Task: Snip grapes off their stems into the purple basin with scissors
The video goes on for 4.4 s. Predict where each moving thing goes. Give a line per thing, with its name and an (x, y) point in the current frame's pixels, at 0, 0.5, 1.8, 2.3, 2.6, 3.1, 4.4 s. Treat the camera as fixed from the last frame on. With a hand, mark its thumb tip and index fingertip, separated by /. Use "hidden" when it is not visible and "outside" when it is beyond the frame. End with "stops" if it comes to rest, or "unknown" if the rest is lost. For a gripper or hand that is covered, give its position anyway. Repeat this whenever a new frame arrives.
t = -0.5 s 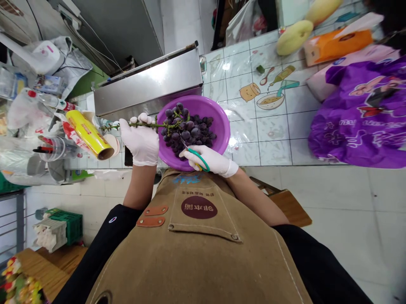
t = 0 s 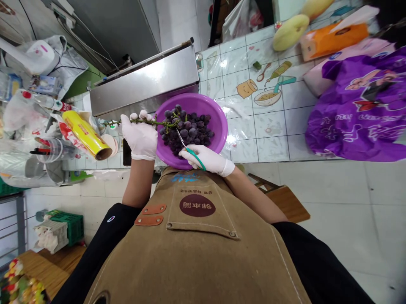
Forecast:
bunch of dark grapes on a green stem: (160, 124) (161, 123) (156, 113) (155, 109) (156, 107) (163, 113) (163, 111)
scissors with green and yellow handles: (189, 153) (186, 151) (204, 164) (195, 176) (196, 167) (195, 151) (197, 155)
left hand: (119, 112)/(135, 120) (115, 96)/(138, 113) (99, 30)/(139, 81) (91, 33)/(125, 66) (92, 35)/(122, 68) (98, 52)/(130, 82) (88, 58)/(144, 91)
right hand: (176, 155)/(189, 159) (177, 156)/(185, 156) (195, 174)/(189, 167) (197, 174)/(173, 190) (200, 144)/(171, 175) (198, 132)/(176, 140) (188, 159)/(196, 158)

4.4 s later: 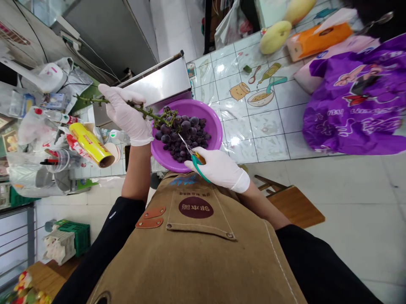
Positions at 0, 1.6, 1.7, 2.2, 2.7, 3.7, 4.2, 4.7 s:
bunch of dark grapes on a green stem: (155, 118) hidden (163, 126) (165, 126) (170, 122) (172, 122) hidden hidden
scissors with green and yellow handles: (193, 158) (184, 161) (184, 161) (187, 161) (188, 154) (189, 154) (186, 153) (184, 151)
right hand: (185, 162)/(193, 160) (177, 170)/(174, 169) (178, 167)/(174, 169) (180, 158)/(174, 172) (176, 152)/(181, 165) (180, 148)/(181, 164) (174, 155)/(186, 162) (174, 155)/(178, 153)

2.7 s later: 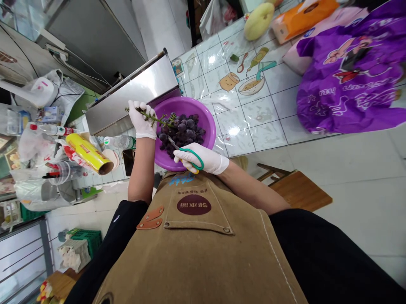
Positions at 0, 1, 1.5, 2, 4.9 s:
bunch of dark grapes on a green stem: (162, 122) (164, 122) hidden hidden (155, 113)
right hand: (169, 152)/(177, 164) (172, 148)/(177, 163) (168, 156)/(181, 161) (169, 155)/(174, 152) (171, 150)/(176, 156)

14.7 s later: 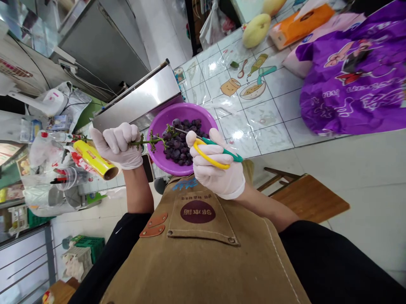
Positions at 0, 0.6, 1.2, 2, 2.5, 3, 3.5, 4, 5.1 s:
bunch of dark grapes on a green stem: (150, 141) (150, 145) (145, 149) (150, 145) (154, 136) (153, 125) (154, 130) (155, 138) (148, 151)
scissors with green and yellow handles: (204, 146) (201, 144) (202, 161) (205, 158) (201, 151) (199, 149) (193, 148) (190, 152) (189, 153)
left hand: (74, 134)/(115, 148) (77, 147)/(123, 154) (62, 156)/(112, 158) (67, 119)/(116, 139) (88, 102)/(126, 131) (120, 131)/(128, 149) (137, 148)/(139, 161) (138, 165)/(138, 174) (73, 135)/(108, 148)
right hand: (211, 130)/(177, 135) (206, 129)/(173, 137) (212, 150)/(179, 170) (202, 171)/(198, 165) (198, 159)/(210, 158) (196, 145)/(191, 168) (180, 136)/(185, 168) (171, 142)/(185, 173) (183, 144)/(183, 171)

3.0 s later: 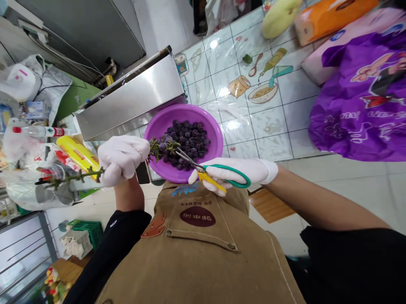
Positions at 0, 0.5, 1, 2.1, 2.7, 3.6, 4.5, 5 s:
bunch of dark grapes on a green stem: (153, 149) (155, 156) (156, 164) (145, 162) (146, 157) (152, 160) (151, 136) (149, 135)
scissors with green and yellow handles: (204, 171) (197, 170) (194, 176) (193, 176) (210, 169) (193, 178) (207, 184) (177, 168)
left hand: (114, 174)/(123, 176) (136, 194)/(138, 193) (139, 218)/(137, 207) (52, 157)/(98, 161) (75, 137)/(100, 149) (84, 127)/(118, 137) (93, 119)/(107, 139) (90, 126)/(103, 142)
right hand: (203, 172)/(194, 188) (184, 159)/(187, 189) (174, 167)/(187, 195) (187, 169)/(186, 193) (209, 155)/(194, 183) (186, 166)/(186, 197) (207, 187)/(183, 183) (171, 164)/(165, 173)

